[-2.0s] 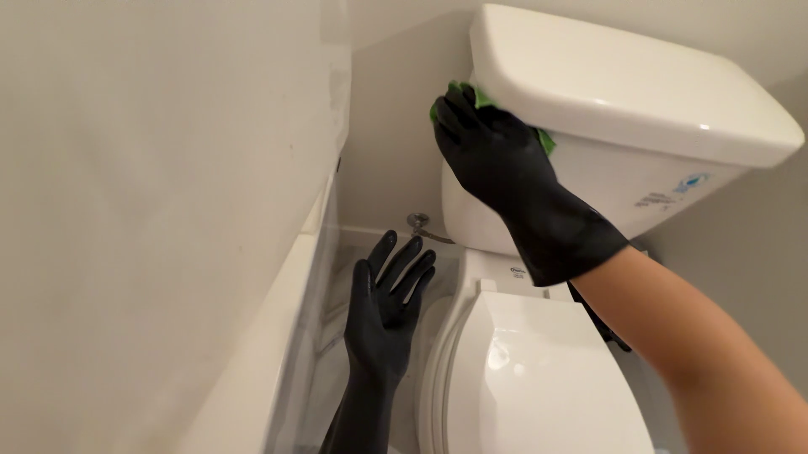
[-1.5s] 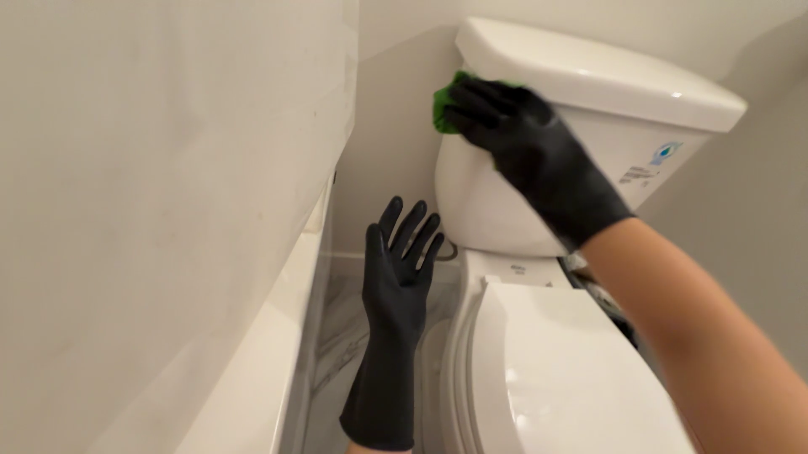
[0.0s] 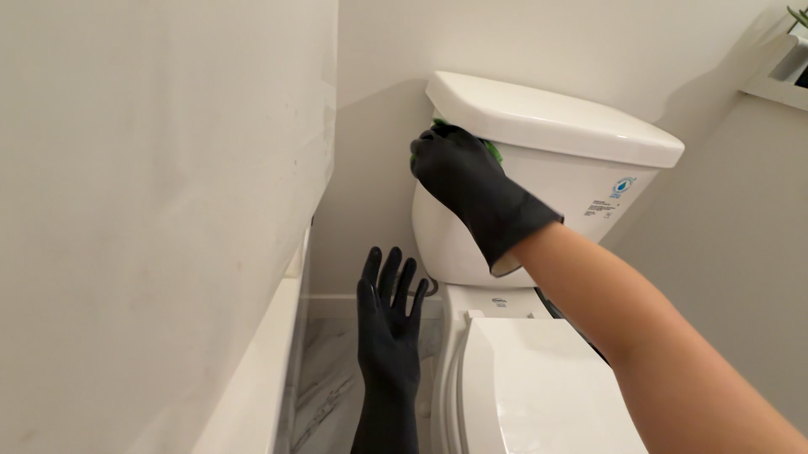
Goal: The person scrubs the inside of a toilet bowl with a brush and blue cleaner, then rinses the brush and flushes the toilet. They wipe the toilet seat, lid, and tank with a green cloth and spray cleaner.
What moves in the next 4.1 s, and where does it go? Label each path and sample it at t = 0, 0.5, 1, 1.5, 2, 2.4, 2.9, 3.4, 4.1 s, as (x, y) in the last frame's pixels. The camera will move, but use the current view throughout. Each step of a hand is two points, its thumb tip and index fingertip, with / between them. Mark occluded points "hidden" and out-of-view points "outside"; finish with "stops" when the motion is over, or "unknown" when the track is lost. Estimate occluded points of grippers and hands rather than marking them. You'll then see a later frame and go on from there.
green cloth: (487, 148) (412, 134) (450, 233) (427, 274) (391, 259) (468, 159) (452, 120) (446, 137) (447, 139)
left hand: (363, 285)/(377, 252) (355, 286)/(365, 251) (405, 284)/(395, 244) (411, 281)/(398, 252) (369, 253)/(379, 224) (465, 165)/(451, 141) (452, 130)/(443, 115) (444, 149)/(438, 138) (431, 179)/(423, 167)
right hand: (430, 165)/(426, 169) (437, 151)/(420, 115) (457, 214)/(441, 193) (471, 227)/(417, 230) (612, 89)/(586, 83) (560, 68)/(562, 61) (535, 79)/(546, 59) (523, 80)/(532, 63) (523, 77)/(534, 61)

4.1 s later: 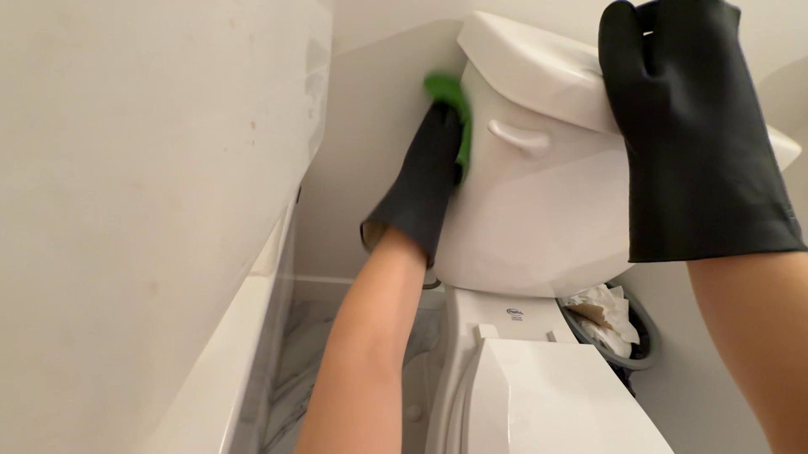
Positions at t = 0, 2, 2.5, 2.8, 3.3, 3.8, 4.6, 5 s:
green cloth: (458, 110) (428, 239) (405, 190) (442, 227) (522, 180) (551, 124) (546, 136) (620, 151)
left hand: (434, 162)/(424, 145) (418, 252)/(421, 239) (402, 184)/(415, 178) (459, 229)/(430, 203) (526, 218)/(526, 168) (588, 167)/(560, 109) (547, 173)/(556, 113) (603, 189)/(623, 144)

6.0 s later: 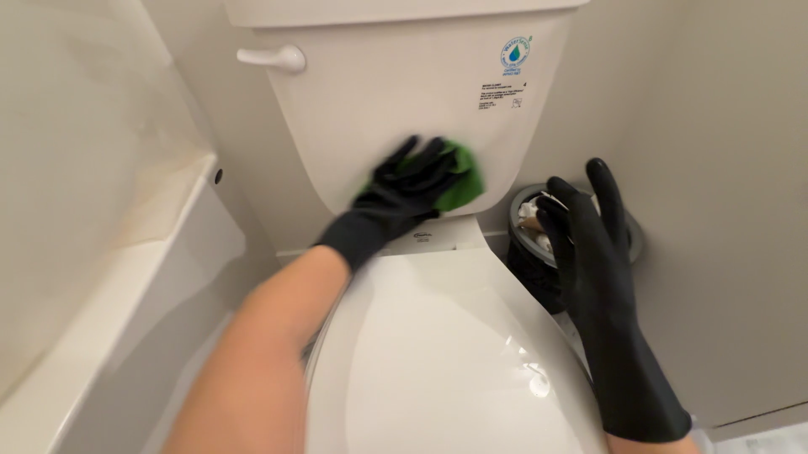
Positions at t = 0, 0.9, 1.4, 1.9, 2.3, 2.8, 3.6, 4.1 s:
green cloth: (457, 174) (404, 196) (534, 187) (380, 223) (380, 232) (454, 213) (548, 40) (537, 20)
left hand: (434, 211)/(458, 169) (380, 212)/(412, 190) (507, 182)/(547, 169) (343, 163)/(383, 173) (373, 205)/(394, 195) (452, 157)/(495, 180) (488, 146)/(466, 94) (479, 133)/(463, 77)
right hand: (583, 204)/(597, 171) (651, 203)/(699, 149) (626, 216)/(660, 161) (606, 193)/(628, 143) (563, 180)/(568, 140) (502, 181)/(479, 177) (549, 32)/(551, 27) (527, 33)/(511, 10)

